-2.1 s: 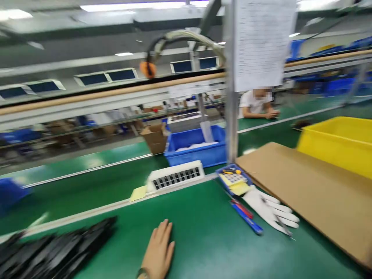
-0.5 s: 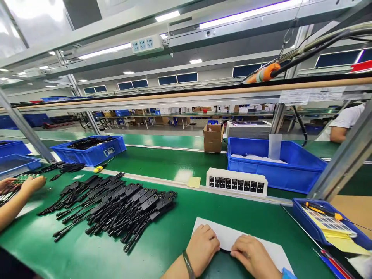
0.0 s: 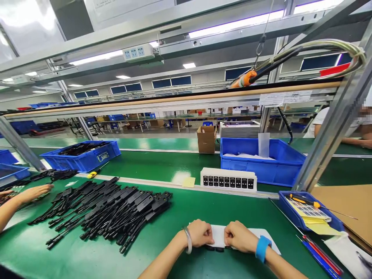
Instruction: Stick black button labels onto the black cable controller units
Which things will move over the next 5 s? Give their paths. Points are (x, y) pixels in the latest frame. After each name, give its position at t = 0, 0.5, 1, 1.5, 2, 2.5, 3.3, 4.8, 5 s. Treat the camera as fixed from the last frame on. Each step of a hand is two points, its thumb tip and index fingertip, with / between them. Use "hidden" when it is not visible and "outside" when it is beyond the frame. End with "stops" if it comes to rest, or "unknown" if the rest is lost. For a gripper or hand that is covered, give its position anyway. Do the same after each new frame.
white sheet of button labels: (232, 237) (224, 238) (221, 235) (211, 235) (200, 238) (198, 238) (193, 237) (205, 234) (202, 234)
left hand: (211, 245)/(211, 242) (200, 240)/(200, 241) (203, 246)/(204, 238) (207, 240)/(205, 239) (200, 249)/(197, 247) (203, 249)/(196, 247) (213, 244)/(207, 243) (187, 234)/(183, 238) (184, 240)/(182, 238)
right hand: (229, 242)/(225, 246) (230, 244)/(226, 248) (221, 242)/(217, 248) (218, 241)/(216, 248) (206, 246)/(205, 253) (215, 238)/(215, 247) (222, 234)/(221, 240) (221, 225)/(223, 231) (222, 225)/(224, 231)

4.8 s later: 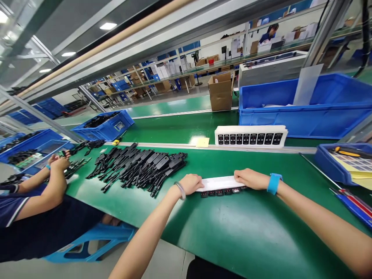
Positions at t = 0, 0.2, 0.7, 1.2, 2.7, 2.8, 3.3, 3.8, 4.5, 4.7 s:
white sheet of button labels: (220, 184) (217, 184) (216, 184) (225, 180) (223, 160) stops
black cable controller: hidden hidden hidden hidden (229, 176) (235, 180) (245, 185) (248, 183) stops
black button label: hidden hidden hidden hidden (256, 178) (256, 178) (250, 189) stops
left hand: (203, 185)/(200, 187) (201, 189)/(199, 188) (195, 186)/(188, 186) (191, 178)/(187, 160) (237, 180)/(231, 179) (241, 184)/(235, 183) (251, 205)/(245, 185) (252, 205)/(247, 187) stops
right hand: (236, 178)/(238, 183) (237, 178)/(239, 183) (242, 182)/(241, 184) (258, 172)/(257, 172) (267, 174)/(265, 174) (267, 175)/(264, 176) (252, 179)/(252, 181) (249, 181)/(249, 183) stops

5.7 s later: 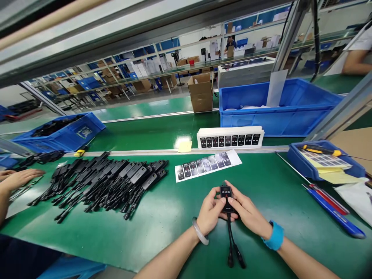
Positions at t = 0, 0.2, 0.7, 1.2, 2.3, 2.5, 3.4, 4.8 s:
black cable controller: (226, 199) (224, 199) (259, 172) (275, 169) stops
black cable controller: hidden hidden hidden hidden (205, 194) (217, 193) (232, 199) (229, 201)
black button label: (226, 198) (224, 197) (250, 183) (275, 169) stops
black button label: hidden hidden hidden (225, 165) (233, 193) (232, 187) (232, 199) (229, 201)
left hand: (228, 197)/(227, 192) (228, 198)/(225, 195) (210, 191)/(204, 174) (213, 189)/(203, 172) (208, 182)/(211, 192) (222, 195)/(223, 189) (236, 215)/(233, 195) (223, 196)/(229, 199)
right hand: (229, 197)/(223, 181) (228, 198)/(223, 183) (259, 181)/(253, 166) (225, 156)/(225, 159) (240, 183)/(239, 186) (242, 184)/(240, 183) (232, 190)/(232, 192) (228, 194)/(229, 182)

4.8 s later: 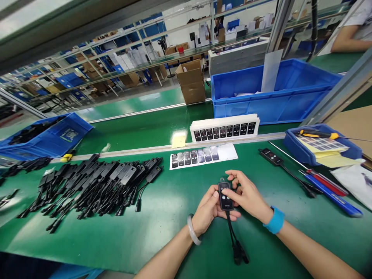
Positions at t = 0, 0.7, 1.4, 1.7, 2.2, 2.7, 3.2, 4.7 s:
black cable controller: (226, 197) (221, 193) (258, 159) (266, 160) stops
black cable controller: (153, 174) (153, 174) (153, 174) (153, 174) (153, 174) (157, 175) (184, 176) (226, 194)
black button label: (226, 196) (220, 190) (252, 168) (266, 159) stops
black button label: (214, 153) (214, 153) (214, 153) (214, 153) (234, 147) (230, 178) (228, 186) (227, 194)
left hand: (220, 191)/(226, 192) (224, 192)/(222, 187) (198, 176)/(196, 165) (199, 176)/(196, 165) (191, 175)/(185, 162) (161, 178)/(155, 171) (191, 177)/(188, 176) (233, 207)/(229, 189)
right hand: (225, 188)/(225, 175) (224, 190)/(217, 176) (261, 166)/(257, 153) (222, 149)/(219, 146) (245, 143)/(244, 145) (240, 173)/(240, 172) (236, 177)/(235, 178) (225, 184)/(227, 186)

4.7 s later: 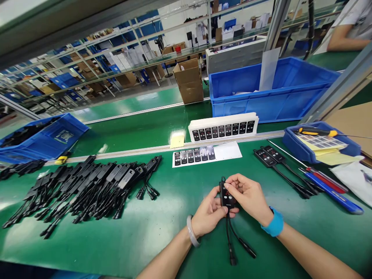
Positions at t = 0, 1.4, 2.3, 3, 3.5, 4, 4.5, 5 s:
black cable controller: (226, 195) (220, 193) hidden hidden (256, 160) stops
black cable controller: hidden hidden hidden hidden (151, 172) (216, 187) (224, 191) (225, 191)
black button label: (228, 195) (220, 191) hidden hidden (256, 159) stops
black button label: (211, 153) (211, 153) (211, 153) (233, 158) (227, 179) (228, 188) (225, 190) (226, 191)
left hand: (234, 207)/(229, 189) (224, 192)/(223, 184) (208, 180)/(197, 164) (163, 173)/(158, 161) (158, 173)/(150, 168) (224, 199)/(219, 183) (230, 205)/(226, 187) (231, 203)/(226, 190)
right hand: (225, 184)/(227, 186) (222, 191)/(215, 177) (232, 152)/(228, 150) (240, 154)/(240, 154) (233, 173)/(234, 175) (228, 177)/(230, 180) (225, 181)/(226, 183) (224, 182)/(226, 184)

